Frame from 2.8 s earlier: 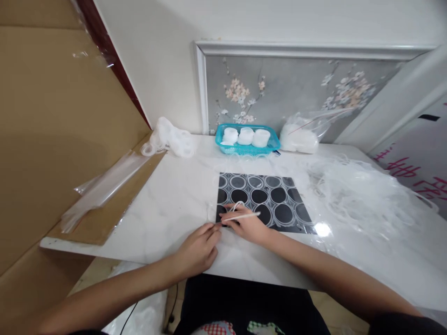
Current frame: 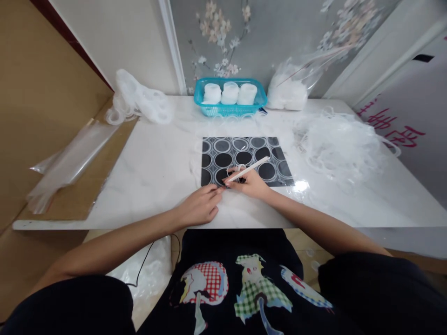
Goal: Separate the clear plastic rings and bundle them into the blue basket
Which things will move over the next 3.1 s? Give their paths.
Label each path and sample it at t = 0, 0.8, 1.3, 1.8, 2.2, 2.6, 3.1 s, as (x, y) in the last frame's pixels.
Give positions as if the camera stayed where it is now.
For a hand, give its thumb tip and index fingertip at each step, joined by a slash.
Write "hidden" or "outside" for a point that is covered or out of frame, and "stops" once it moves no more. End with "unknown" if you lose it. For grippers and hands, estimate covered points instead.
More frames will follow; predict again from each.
white craft knife: (247, 170) (254, 155) (285, 107) (322, 94) (243, 157) (258, 130) (258, 130)
bunch of clear plastic rings: (237, 173) (245, 148) (257, 137) (264, 123) (205, 87) (234, 123) (254, 126)
left hand: (215, 204)/(219, 201) (214, 205)/(220, 201) (237, 131)/(250, 104) (258, 133)/(275, 130) (217, 82)/(222, 84) (250, 107)/(252, 108) (272, 153)/(297, 56)
right hand: (226, 184)/(224, 183) (240, 150)/(235, 153) (256, 120)/(250, 124) (297, 130)/(273, 137) (241, 130)/(232, 128) (255, 122)/(221, 147) (259, 117)/(250, 107)

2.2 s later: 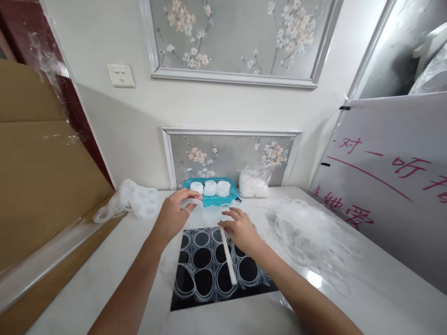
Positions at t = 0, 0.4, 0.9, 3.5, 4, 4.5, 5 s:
white craft knife: (228, 256) (222, 245) stops
bunch of clear plastic rings: (190, 204) (208, 234) (222, 237) (260, 255) (250, 232) stops
left hand: (198, 200)/(202, 200) (220, 218)/(222, 217) (241, 262)/(236, 197) unknown
right hand: (225, 226)/(216, 225) (217, 240)/(198, 257) (227, 226)/(218, 221) (235, 301)/(225, 209) (246, 203)/(223, 234) (246, 205)/(226, 234) (248, 206)/(222, 239)

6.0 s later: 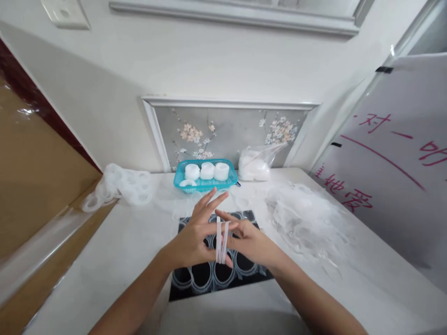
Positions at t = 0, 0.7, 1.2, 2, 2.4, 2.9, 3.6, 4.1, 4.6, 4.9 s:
white craft knife: (219, 236) (219, 236) (219, 236) (219, 236) (219, 236) (219, 236) (229, 236) (201, 228) (200, 224) (204, 201)
bunch of clear plastic rings: (221, 241) (206, 203) (189, 182) stops
left hand: (233, 265)/(241, 227) (215, 209)/(210, 191) (190, 186)/(186, 180) (188, 182)/(185, 180) (191, 178)/(188, 176) (175, 249)/(179, 241) (179, 306)/(163, 315) (201, 283)/(199, 253) (205, 290)/(200, 254) (204, 295)/(201, 256)
right hand: (213, 239)/(210, 244) (223, 218)/(218, 213) (232, 231)/(227, 227) (229, 241)/(224, 230) (231, 243)/(224, 231) (227, 248)/(220, 236) (221, 227)/(228, 228) (182, 237)/(183, 239) (186, 239)/(187, 243) (200, 204)/(194, 206)

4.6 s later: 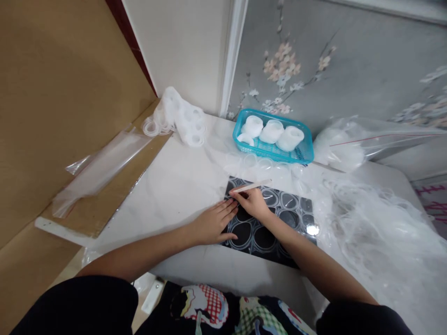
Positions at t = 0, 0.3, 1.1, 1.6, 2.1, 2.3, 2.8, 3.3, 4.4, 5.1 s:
white craft knife: (250, 186) (266, 166) (274, 197) (295, 197) (286, 213) (354, 179) (317, 203) (314, 208) (347, 208) (340, 207)
left hand: (237, 239)/(237, 210) (236, 243)/(238, 211) (247, 241)/(257, 216) (256, 243)/(264, 220) (257, 249)/(271, 218) (253, 252)/(271, 220) (279, 237)/(286, 216) (274, 238)/(285, 215) (290, 237)/(299, 217) (292, 234)/(301, 213)
right hand: (231, 193)/(228, 196) (256, 165)/(247, 164) (251, 200)/(246, 200) (271, 197)/(267, 199) (269, 201)/(262, 201) (318, 177)/(305, 173) (291, 201)/(284, 200) (291, 202)/(284, 201) (316, 203)/(308, 204) (311, 203)/(305, 202)

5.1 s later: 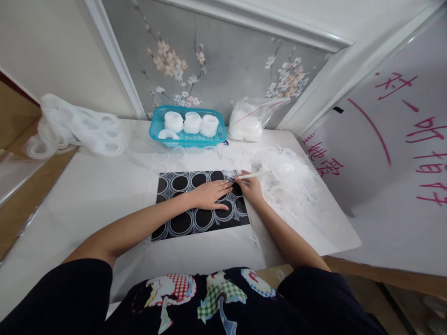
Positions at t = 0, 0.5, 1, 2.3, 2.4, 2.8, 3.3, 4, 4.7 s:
white craft knife: (251, 174) (297, 139) (256, 208) (267, 206) (230, 201) (177, 194) (171, 220) (206, 196) (205, 196)
clear die-cut plastic ring sheet: (199, 193) (199, 193) (200, 199) (200, 206) (198, 209) stops
left hand: (228, 209)/(232, 189) (225, 211)/(231, 191) (160, 239)/(153, 237) (155, 235)/(151, 241) (156, 226)/(151, 232) (158, 240)/(173, 229) (161, 242)/(177, 231) (168, 222)/(176, 211) (189, 239)/(193, 231)
right hand: (235, 178)/(233, 180) (290, 143)/(288, 145) (241, 220)/(241, 225) (244, 213)/(242, 214) (215, 210)/(214, 211) (161, 212)/(162, 213) (167, 196)/(162, 201) (187, 208)/(187, 210) (188, 207)/(187, 210)

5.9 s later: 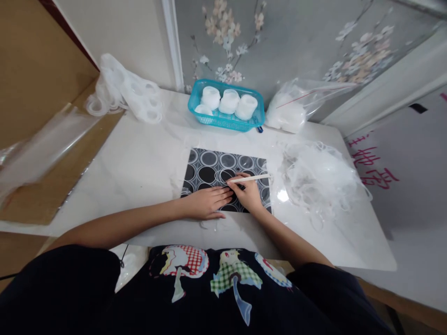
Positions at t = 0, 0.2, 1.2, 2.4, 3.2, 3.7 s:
white craft knife: (249, 179) (248, 179) (266, 183) (304, 183) (268, 190) (289, 176)
left hand: (225, 218)/(231, 200) (225, 218)/(231, 201) (233, 212)/(240, 195) (241, 210)/(244, 194) (249, 200)/(255, 192) (245, 181)/(241, 179)
right hand: (229, 182)/(225, 184) (229, 181)/(226, 184) (247, 181)/(242, 184) (284, 173)/(278, 175) (260, 182)/(255, 180) (270, 176)/(265, 182)

